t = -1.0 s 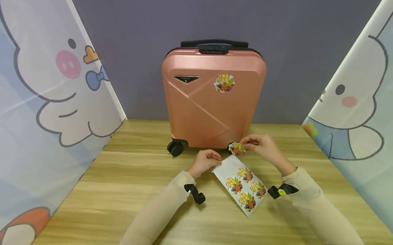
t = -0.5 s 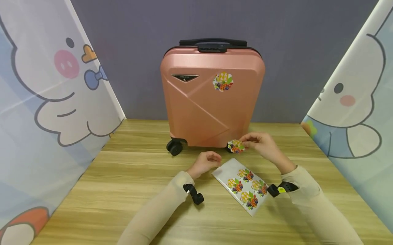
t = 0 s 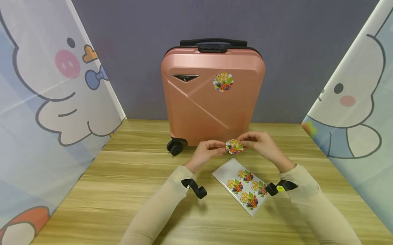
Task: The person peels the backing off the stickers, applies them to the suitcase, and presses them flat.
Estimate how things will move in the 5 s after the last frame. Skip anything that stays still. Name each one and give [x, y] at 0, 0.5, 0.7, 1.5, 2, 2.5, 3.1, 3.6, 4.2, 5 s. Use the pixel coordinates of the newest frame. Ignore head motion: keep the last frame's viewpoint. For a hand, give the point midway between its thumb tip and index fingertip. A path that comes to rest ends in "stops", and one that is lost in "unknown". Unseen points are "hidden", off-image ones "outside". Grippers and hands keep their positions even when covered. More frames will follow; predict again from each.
round fruit sticker: [234, 146] [233, 145] [232, 144] [232, 134] [232, 129] [234, 123] [238, 114] [240, 105] [245, 97] [247, 87]
left hand: [226, 150] [226, 147] [225, 146] [225, 137] [224, 132] [226, 126] [230, 118] [232, 109] [237, 101] [241, 94]
right hand: [242, 142] [239, 142] [239, 140] [239, 129] [241, 122] [243, 115] [247, 105] [250, 98] [258, 87] [263, 77]

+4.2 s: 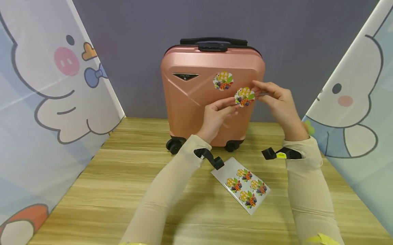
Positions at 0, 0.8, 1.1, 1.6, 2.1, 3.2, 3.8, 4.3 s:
round fruit sticker: [244, 97] [247, 86] [248, 84] stops
left hand: [236, 101] [241, 94] [242, 91] [242, 90] [241, 90] [240, 90] [240, 92] [239, 93]
right hand: [257, 87] [263, 76] [263, 74] [263, 71] [261, 70] [256, 64] [254, 68] [253, 69]

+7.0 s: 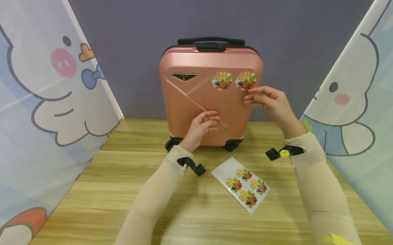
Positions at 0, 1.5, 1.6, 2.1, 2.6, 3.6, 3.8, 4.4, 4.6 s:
white sticker backing sheet: [241, 184] [241, 184] [240, 183] [239, 182] [236, 179] [233, 165] [232, 160] [233, 155] [233, 155]
round fruit sticker: [234, 184] [234, 184] [234, 183] [233, 183] [226, 178] [230, 163] [231, 162] [231, 158] [232, 158]
left hand: [218, 116] [229, 174] [229, 175] [227, 179] [223, 173] [225, 152] stops
right hand: [253, 92] [241, 163] [241, 166] [242, 169] [238, 172] [229, 163] [229, 162] [231, 158] [232, 159]

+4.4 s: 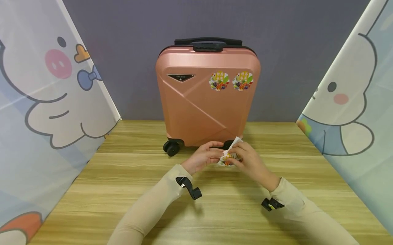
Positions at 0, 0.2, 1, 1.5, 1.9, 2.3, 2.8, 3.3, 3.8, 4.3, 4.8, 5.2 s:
white sticker backing sheet: [230, 156] [231, 156] [229, 160] [230, 162] [228, 159] [227, 157] [226, 159] [229, 168] [229, 175] stops
round fruit sticker: [229, 159] [230, 159] [228, 163] [227, 164] [227, 164] [229, 163] [231, 164] [231, 162] [228, 160] [228, 157] [225, 154] [224, 149]
left hand: [223, 150] [223, 150] [222, 151] [220, 152] [219, 152] [217, 153] [214, 153] [215, 160] [214, 163] [214, 158] [217, 154] [216, 151]
right hand: [229, 159] [230, 160] [229, 163] [232, 161] [232, 162] [233, 162] [235, 161] [235, 159] [234, 157] [233, 153] [232, 149] [229, 144]

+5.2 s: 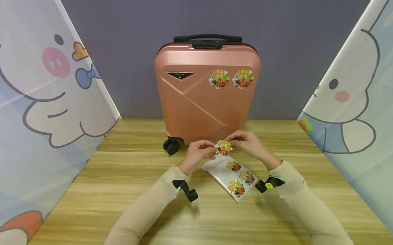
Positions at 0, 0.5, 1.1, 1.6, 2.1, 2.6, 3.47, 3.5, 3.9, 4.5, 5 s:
round fruit sticker: [223, 148] [223, 144] [218, 134] [215, 128] [214, 119] [213, 112] [213, 104] [213, 104] [213, 103] [215, 100] [215, 100]
left hand: [216, 149] [215, 146] [210, 135] [207, 128] [206, 118] [205, 111] [203, 106] [203, 107] [204, 107] stops
right hand: [229, 142] [228, 138] [224, 127] [222, 121] [221, 110] [220, 103] [222, 96] [222, 96] [226, 98] stops

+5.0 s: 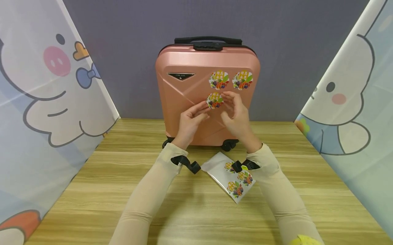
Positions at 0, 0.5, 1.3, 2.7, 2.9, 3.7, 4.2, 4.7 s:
left hand: [206, 106] [205, 106] [203, 105] [198, 106] [198, 106] [201, 115] [212, 134] [222, 156]
right hand: [224, 101] [226, 103] [217, 92] [213, 103] [214, 105] [221, 119] [228, 133] [232, 149]

